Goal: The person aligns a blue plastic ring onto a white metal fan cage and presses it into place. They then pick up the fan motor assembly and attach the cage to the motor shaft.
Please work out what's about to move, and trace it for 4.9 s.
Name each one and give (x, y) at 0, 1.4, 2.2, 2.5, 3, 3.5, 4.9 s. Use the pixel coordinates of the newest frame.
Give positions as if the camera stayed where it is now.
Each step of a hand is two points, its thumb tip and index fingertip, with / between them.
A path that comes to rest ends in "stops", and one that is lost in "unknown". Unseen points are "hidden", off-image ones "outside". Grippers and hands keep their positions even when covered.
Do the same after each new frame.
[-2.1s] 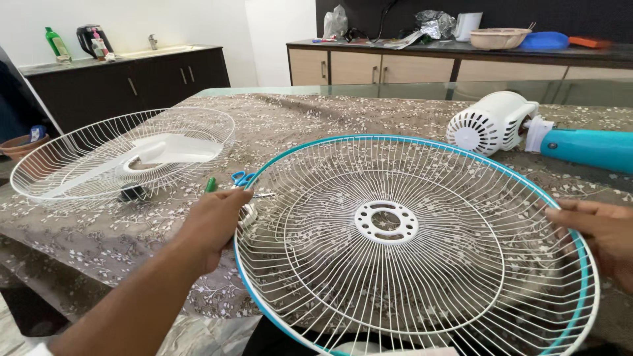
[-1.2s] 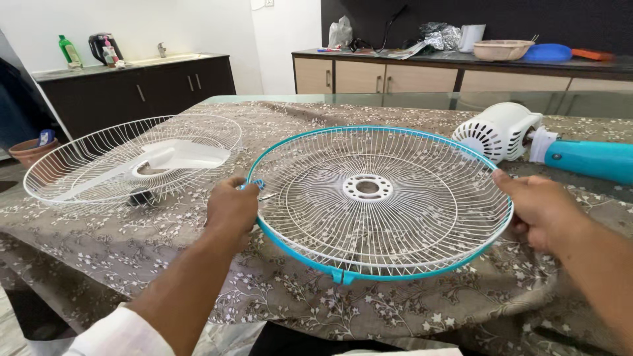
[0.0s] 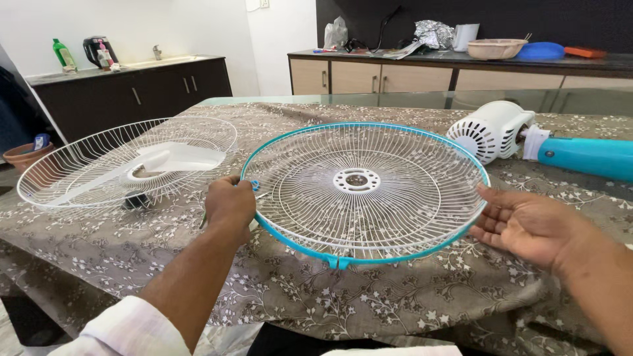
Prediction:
white wire fan cage with round perforated hub: (357, 181) (350, 172) (351, 173) (353, 178) (348, 193) (350, 190) (351, 188)
blue plastic ring: (365, 193) (358, 183) (359, 185) (361, 191) (358, 209) (364, 214) (364, 201)
left hand: (248, 184)/(243, 181) (251, 178)/(249, 179) (255, 183)/(255, 182) (251, 187)/(248, 184) (234, 199)/(235, 194) (237, 195)/(232, 197) (233, 183)/(234, 187)
right hand: (486, 189)/(476, 196) (457, 189)/(458, 192) (462, 186)/(464, 186) (467, 170)/(467, 177) (476, 179)/(470, 184) (493, 191)/(485, 188) (486, 178)/(481, 174)

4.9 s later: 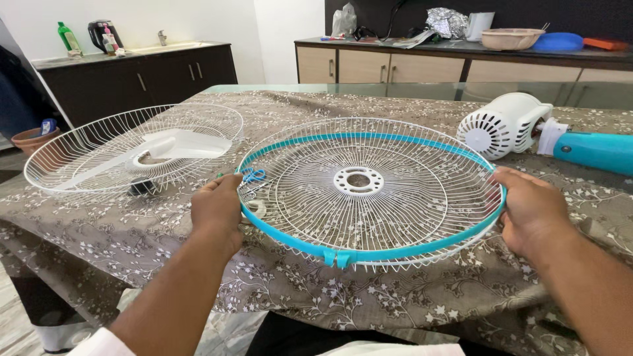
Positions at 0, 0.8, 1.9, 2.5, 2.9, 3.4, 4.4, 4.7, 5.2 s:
white wire fan cage with round perforated hub: (358, 181) (360, 183) (358, 182) (363, 181) (373, 188) (435, 223) (423, 226) stops
blue plastic ring: (371, 195) (374, 196) (371, 201) (376, 199) (390, 214) (462, 257) (458, 260) (460, 263) (457, 256)
left hand: (238, 174)/(239, 178) (237, 179)/(236, 180) (242, 169)/(238, 185) (247, 156)/(245, 174) (249, 154)/(250, 179) (286, 209)/(284, 245) (287, 175)/(290, 195) (288, 181)/(292, 197) (286, 204)/(284, 210)
right hand: (498, 173)/(493, 169) (506, 179)/(497, 172) (495, 177)/(494, 170) (488, 164)/(480, 172) (506, 176)/(494, 178) (557, 194)/(544, 188) (550, 186)/(534, 184) (551, 180)/(536, 187) (544, 175)/(532, 184)

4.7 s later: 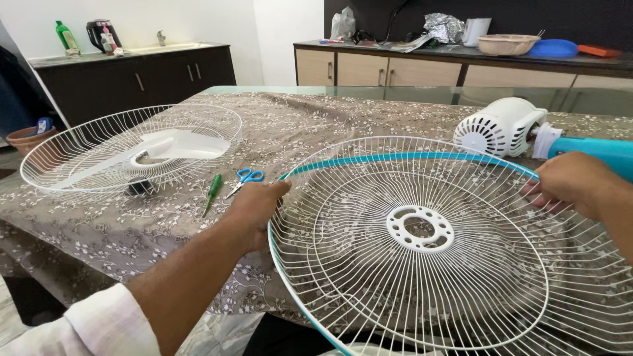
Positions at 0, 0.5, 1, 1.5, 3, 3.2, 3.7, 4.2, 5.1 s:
white wire fan cage with round perforated hub: (420, 228) (417, 226) (417, 228) (411, 227) (406, 229) (410, 229) (406, 233) (410, 236) (430, 241)
blue plastic ring: (455, 264) (453, 257) (451, 259) (442, 258) (430, 258) (434, 258) (435, 260) (441, 259) (460, 255)
left hand: (286, 182)/(289, 197) (284, 204)/(281, 210) (310, 184)/(286, 194) (295, 160)/(299, 177) (328, 140)/(317, 153) (331, 146)/(320, 152) (328, 148)/(321, 161) (316, 150)/(310, 167) (300, 153)/(291, 177)
right hand: (545, 183)/(529, 189) (537, 177)/(526, 186) (540, 182)/(531, 179) (530, 185)/(525, 188) (504, 193)/(527, 186) (512, 154)/(523, 185) (512, 164)/(522, 190) (512, 169)/(522, 191) (563, 176)/(570, 193)

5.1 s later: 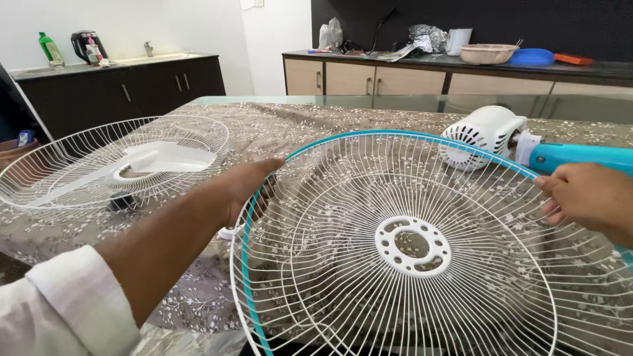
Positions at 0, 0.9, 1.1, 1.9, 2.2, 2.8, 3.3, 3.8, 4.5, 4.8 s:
white wire fan cage with round perforated hub: (412, 246) (425, 257) (425, 257) (415, 243) (426, 246) (428, 244) (425, 240) (420, 242) stops
blue plastic ring: (442, 260) (450, 274) (451, 273) (446, 266) (456, 269) (455, 265) (453, 263) stops
left hand: (282, 160)/(273, 185) (271, 206)/(282, 221) (271, 223)/(279, 235) (273, 218)/(279, 220) (284, 218)/(300, 211) (288, 219)/(303, 213) (277, 193)/(288, 212) (308, 167)/(304, 177) (308, 170)/(311, 181) (310, 165)/(311, 180)
right hand: (539, 180)/(546, 196) (561, 210)/(564, 219) (568, 214)/(568, 214) (571, 225)/(577, 212) (579, 179)/(562, 217) (525, 175)/(522, 193) (525, 174)/(521, 186) (514, 178)/(519, 183) (513, 172)/(522, 176) (516, 171)/(527, 180)

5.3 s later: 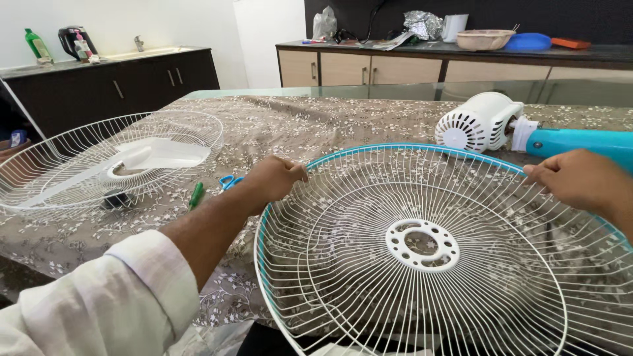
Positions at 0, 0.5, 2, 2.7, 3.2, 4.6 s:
white wire fan cage with round perforated hub: (422, 245) (424, 247) (441, 223) (449, 207) (419, 173) (383, 182)
blue plastic ring: (452, 265) (454, 265) (465, 238) (470, 220) (445, 195) (400, 203)
left hand: (304, 169)/(306, 178) (301, 165)/(294, 181) (277, 176)/(277, 200) (272, 188)/(281, 200) (289, 163)/(294, 173) (250, 179)/(254, 186)
right hand: (528, 172)/(535, 185) (559, 180)/(575, 205) (608, 170)/(597, 196) (613, 163)/(603, 190) (581, 139)/(580, 167) (544, 167)/(532, 176)

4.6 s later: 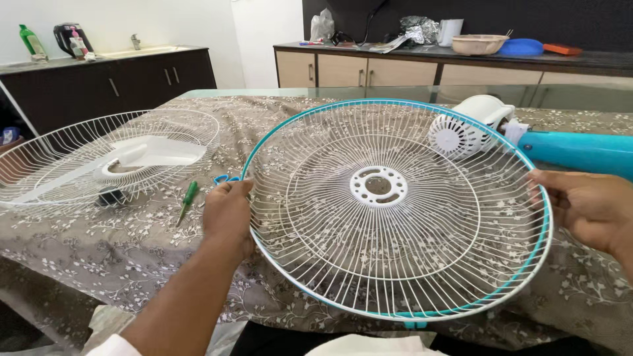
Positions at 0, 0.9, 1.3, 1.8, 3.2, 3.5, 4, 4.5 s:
white wire fan cage with round perforated hub: (379, 186) (344, 190) (346, 188) (347, 190) (346, 188) stops
blue plastic ring: (396, 207) (354, 205) (359, 202) (362, 204) (360, 197) (357, 192) stops
left hand: (247, 182)/(252, 188) (225, 188)/(229, 193) (225, 182)/(230, 189) (225, 182)/(234, 186) (225, 175)/(227, 188) (228, 171)/(229, 184) (229, 171)/(234, 175) (231, 172)/(235, 177)
right hand: (537, 173)/(525, 181) (477, 184)/(467, 193) (484, 178)/(471, 187) (480, 176)/(470, 183) (471, 172)/(467, 168) (468, 168)/(464, 161) (470, 172)/(471, 164) (471, 170)/(469, 162)

